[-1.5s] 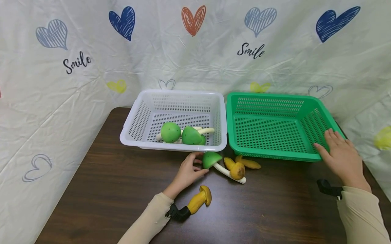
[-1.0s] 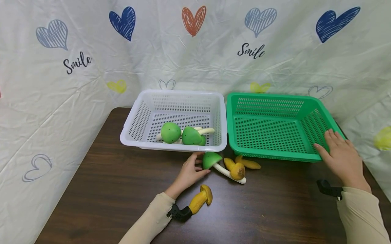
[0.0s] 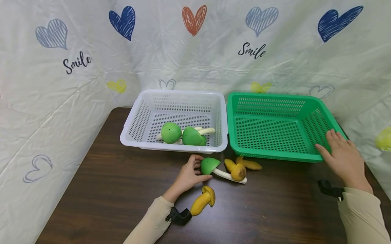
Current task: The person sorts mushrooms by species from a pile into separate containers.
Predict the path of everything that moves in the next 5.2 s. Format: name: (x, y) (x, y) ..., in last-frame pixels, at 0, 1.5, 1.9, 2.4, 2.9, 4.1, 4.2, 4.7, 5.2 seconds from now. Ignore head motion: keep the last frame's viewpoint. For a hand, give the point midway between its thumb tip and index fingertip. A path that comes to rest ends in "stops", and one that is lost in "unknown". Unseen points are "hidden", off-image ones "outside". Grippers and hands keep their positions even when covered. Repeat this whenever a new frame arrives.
green-capped mushroom with white stem: (217, 170) (216, 169) (211, 162) (192, 146) (179, 139) (176, 136) (175, 138) stops
yellow mushroom with brownish cap: (235, 169) (241, 177) (223, 187) (219, 186) stops
left hand: (212, 167) (211, 167) (203, 160) (184, 148) (173, 141) (173, 127) (171, 127) (151, 124) (134, 128)

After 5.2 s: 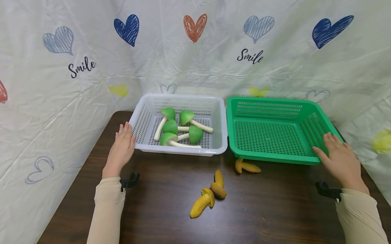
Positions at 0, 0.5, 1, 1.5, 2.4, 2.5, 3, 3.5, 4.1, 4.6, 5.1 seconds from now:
bright yellow thick-stemmed mushroom: (203, 203) (203, 203) (203, 203) (203, 203) (203, 203) (203, 203) (202, 202) (203, 196) (212, 185) (230, 172) (247, 162)
right hand: (326, 141) (329, 140) (322, 140) (273, 160) (212, 197) (211, 198) (211, 197) (213, 195) (224, 186) (243, 176) (261, 166)

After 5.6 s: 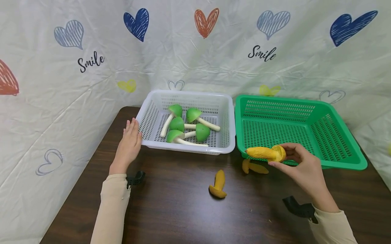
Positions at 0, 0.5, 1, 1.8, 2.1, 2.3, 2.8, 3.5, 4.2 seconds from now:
bright yellow thick-stemmed mushroom: (267, 153) (272, 145) (271, 143) (274, 144) stops
right hand: (281, 157) (286, 148) (284, 144) (281, 146) (281, 148) (280, 150) (276, 155) (256, 171) (231, 189)

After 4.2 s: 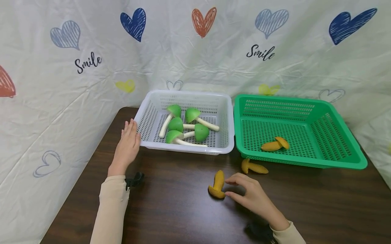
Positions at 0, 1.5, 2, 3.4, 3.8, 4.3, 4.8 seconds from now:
yellow mushroom with brownish cap: (218, 185) (217, 185) (219, 183) (241, 170) (249, 163) (258, 155) (261, 146)
right hand: (230, 190) (224, 198) (226, 196) (252, 183) (260, 176) (268, 167) (270, 154)

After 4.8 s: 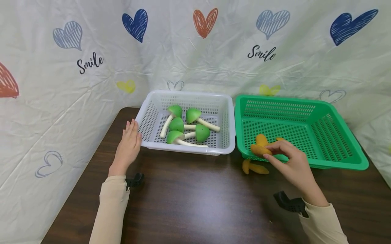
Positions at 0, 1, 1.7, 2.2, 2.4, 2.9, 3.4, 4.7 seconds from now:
yellow mushroom with brownish cap: (261, 146) (260, 144) (261, 145) (252, 146) stops
right hand: (271, 155) (268, 146) (271, 147) (273, 148) (274, 149) (280, 156) (283, 166) (270, 173)

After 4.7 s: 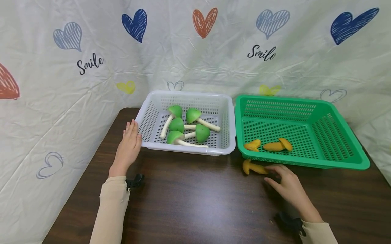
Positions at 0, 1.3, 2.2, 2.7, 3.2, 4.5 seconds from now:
slender dark yellow mushroom: (255, 168) (250, 170) (251, 171) (252, 170) (255, 167) (264, 152)
right hand: (270, 173) (264, 177) (266, 178) (269, 177) (271, 174) (283, 160)

